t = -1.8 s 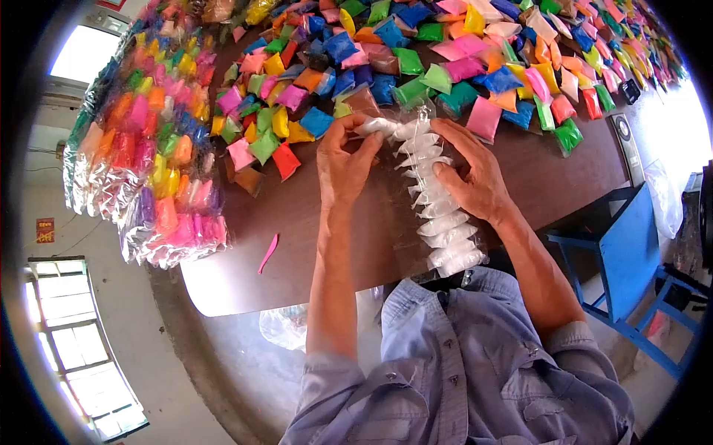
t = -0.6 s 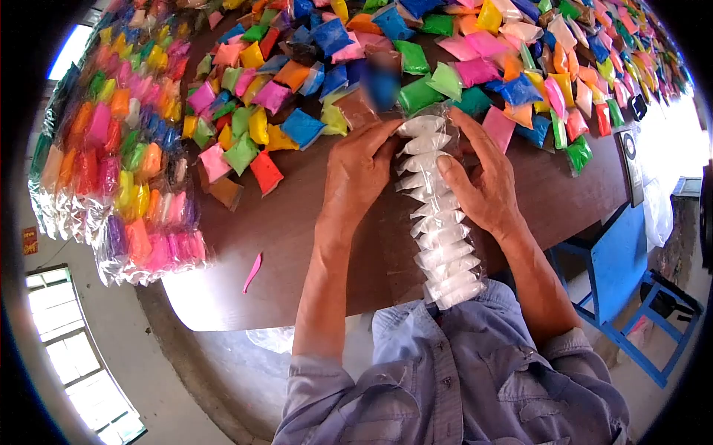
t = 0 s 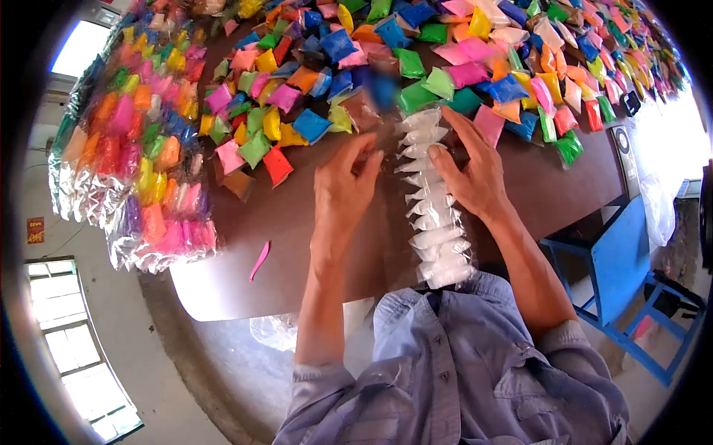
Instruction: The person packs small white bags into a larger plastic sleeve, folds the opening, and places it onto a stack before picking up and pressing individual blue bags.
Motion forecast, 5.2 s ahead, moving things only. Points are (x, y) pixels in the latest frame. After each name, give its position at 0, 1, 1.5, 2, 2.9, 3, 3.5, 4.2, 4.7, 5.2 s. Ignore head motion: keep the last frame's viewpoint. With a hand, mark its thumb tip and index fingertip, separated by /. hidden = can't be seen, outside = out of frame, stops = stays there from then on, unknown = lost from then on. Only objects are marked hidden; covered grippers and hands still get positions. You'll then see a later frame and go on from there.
clear plastic sleeve of white bags: (433, 200) (378, 216) (376, 212) (379, 213) (397, 212) (397, 212) (407, 212) (418, 211) (425, 206) (428, 211)
left hand: (381, 155)/(374, 139) (341, 282)/(298, 245) (370, 267)/(326, 225) (368, 272)/(325, 226) (387, 262)/(350, 208) (397, 255)/(358, 198) (413, 254)/(385, 198) (439, 234)/(425, 182) (454, 213)/(436, 149) (454, 221)/(440, 160)
right hand: (435, 150)/(448, 109) (440, 226)/(459, 187) (452, 186)/(455, 154) (451, 179)/(452, 149) (452, 185)/(453, 157) (451, 184)/(453, 157) (452, 187)/(453, 159) (453, 185)/(454, 160) (462, 180)/(457, 158) (484, 172)/(480, 156)

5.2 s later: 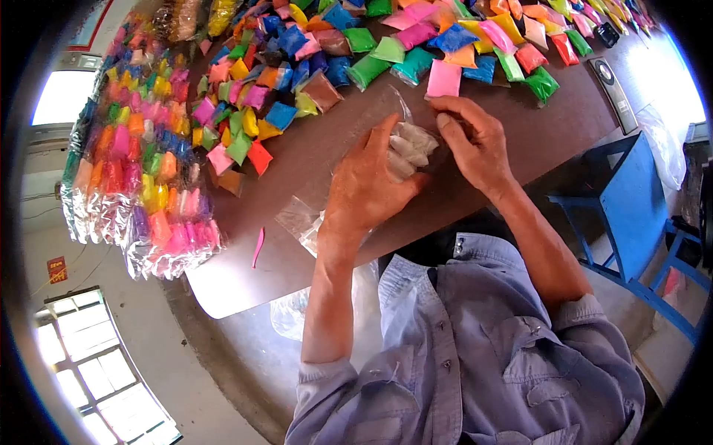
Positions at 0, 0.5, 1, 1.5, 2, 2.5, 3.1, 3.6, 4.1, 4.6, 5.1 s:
clear plastic sleeve of white bags: (390, 169) (387, 172) (383, 180) (385, 183) (383, 189) (375, 192) (359, 211) (342, 227) stops
left hand: (419, 174)/(392, 117) (406, 171)/(387, 134) (396, 169)/(381, 154) (385, 159)/(380, 155) (383, 162)/(380, 159) (342, 201)/(326, 184) (336, 210)/(333, 205) (300, 224)/(292, 214) (312, 237)/(304, 227) (305, 246)/(299, 237) (301, 244)/(299, 241)
right hand: (441, 121)/(434, 106) (428, 143)/(409, 126) (414, 141)/(410, 130) (409, 132)/(405, 124) (397, 151)/(387, 142) (397, 150)/(390, 144) (356, 206)/(339, 197) (354, 198)/(347, 194) (351, 200)/(346, 196) (346, 201)/(345, 197) (345, 201)/(347, 197)

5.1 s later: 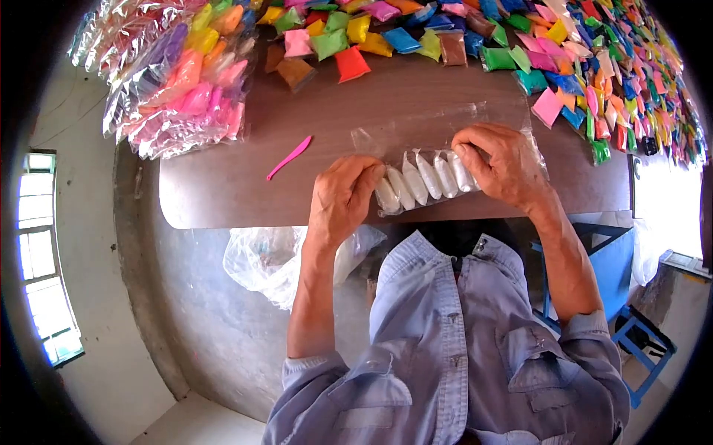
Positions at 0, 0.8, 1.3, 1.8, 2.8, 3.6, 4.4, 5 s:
clear plastic sleeve of white bags: (438, 175) (440, 172) (447, 174) (452, 175) (463, 167) (473, 168) stops
left hand: (381, 169)/(375, 166) (415, 171)/(412, 154) (428, 166)/(424, 149) (432, 161)/(433, 153) (425, 152)/(420, 152) (421, 141)/(414, 136) (393, 151)/(392, 141) (393, 160)/(396, 152)
right hand: (463, 148)/(464, 146) (461, 148)/(461, 144) (461, 151)/(462, 148) (462, 150)/(463, 148) (442, 201)/(445, 157) (439, 211)/(449, 165) (438, 213)/(449, 167) (436, 210)/(444, 168)

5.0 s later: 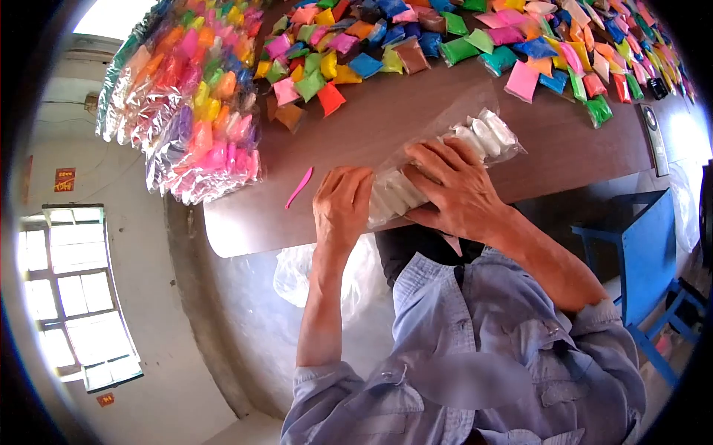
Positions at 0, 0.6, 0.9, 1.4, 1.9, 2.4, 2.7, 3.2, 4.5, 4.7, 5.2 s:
clear plastic sleeve of white bags: (441, 167) (435, 167) (433, 169) (431, 166) (433, 163) (430, 164) (428, 166) (428, 165) (427, 162) stops
left hand: (366, 176)/(367, 169) (363, 178)/(361, 171) (357, 173)/(354, 168) (347, 162)/(344, 157) (356, 183)/(354, 179) (370, 201)/(370, 195) (370, 203)/(370, 197) (394, 214)/(378, 196) (408, 208)/(386, 169) (408, 201)/(387, 171) (403, 200)/(394, 175)
right hand: (415, 212)/(409, 173) (389, 224)/(376, 201) (384, 223)/(375, 200) (390, 223)/(377, 203) (390, 223)/(375, 200) (389, 222)/(384, 193) (399, 220)/(387, 193) (412, 212)/(395, 190) (428, 160)/(421, 150) (428, 161)/(422, 150) (453, 124)/(444, 112)

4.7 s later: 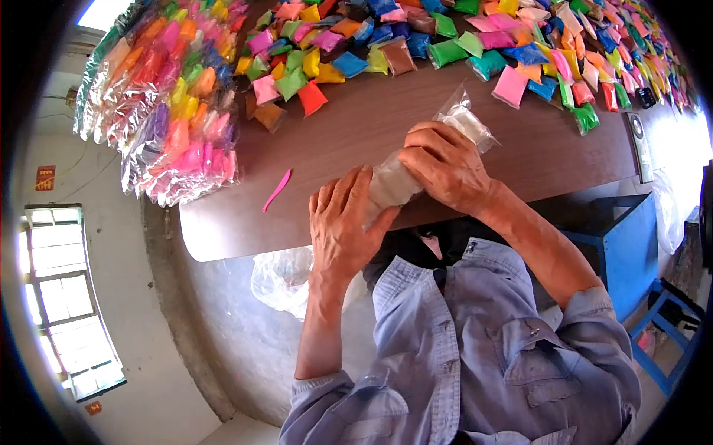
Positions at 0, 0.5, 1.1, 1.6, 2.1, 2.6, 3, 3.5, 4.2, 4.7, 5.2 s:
clear plastic sleeve of white bags: (412, 167) (415, 165) (415, 166) (416, 165) (419, 162) (423, 158) (426, 157) (430, 157) (415, 176) (395, 183) (228, 204)
left hand: (391, 207)/(370, 176) (386, 206)/(377, 181) (383, 205)/(370, 168) (392, 186)/(373, 156) (385, 172)/(379, 157) (381, 175)/(386, 160) (383, 184)/(395, 163) (392, 201)/(388, 171) (366, 222)/(350, 199) (347, 225)/(332, 204) (188, 238)/(184, 223)
right hand: (413, 166)/(407, 155) (440, 129)/(431, 116) (447, 126)/(443, 114) (442, 126)/(444, 119) (440, 126)/(444, 125) (446, 127)/(451, 124) (456, 138)/(457, 128) (462, 164)/(456, 132) (483, 169)/(468, 144) (472, 166)/(457, 139) (291, 161)/(283, 139)

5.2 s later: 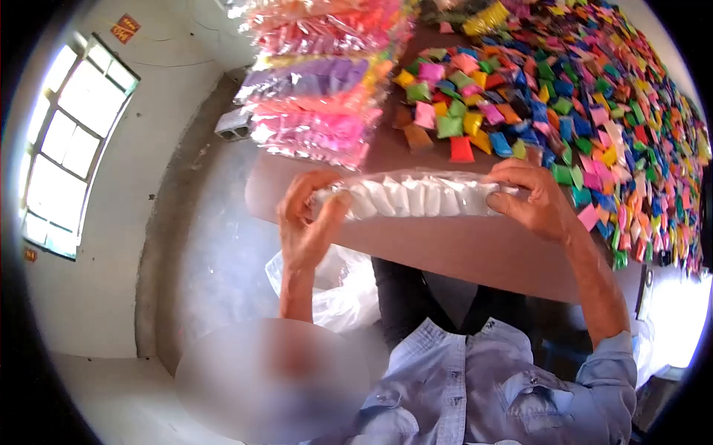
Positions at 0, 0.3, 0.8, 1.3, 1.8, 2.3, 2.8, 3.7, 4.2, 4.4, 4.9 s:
clear plastic sleeve of white bags: (412, 197) (312, 106) (292, 68) (301, 60) stops
left hand: (340, 198)/(336, 180) (222, 93)/(231, 92) (233, 46)/(237, 62) (253, 35)/(244, 69) (255, 39)/(246, 68) (255, 42)/(252, 50) (256, 51)/(256, 53) (254, 107)/(248, 99) (341, 200)/(333, 191) (338, 199)/(332, 192) (336, 200)/(329, 193)
right hand: (491, 202)/(486, 182) (390, 97)/(391, 90) (311, 30)/(322, 54) (316, 33)/(339, 58) (312, 60)/(311, 29) (328, 63)/(313, 50) (309, 70)/(305, 41) (447, 127)/(454, 89) (552, 260)/(562, 247) (553, 261)/(562, 249) (557, 260)/(563, 253)

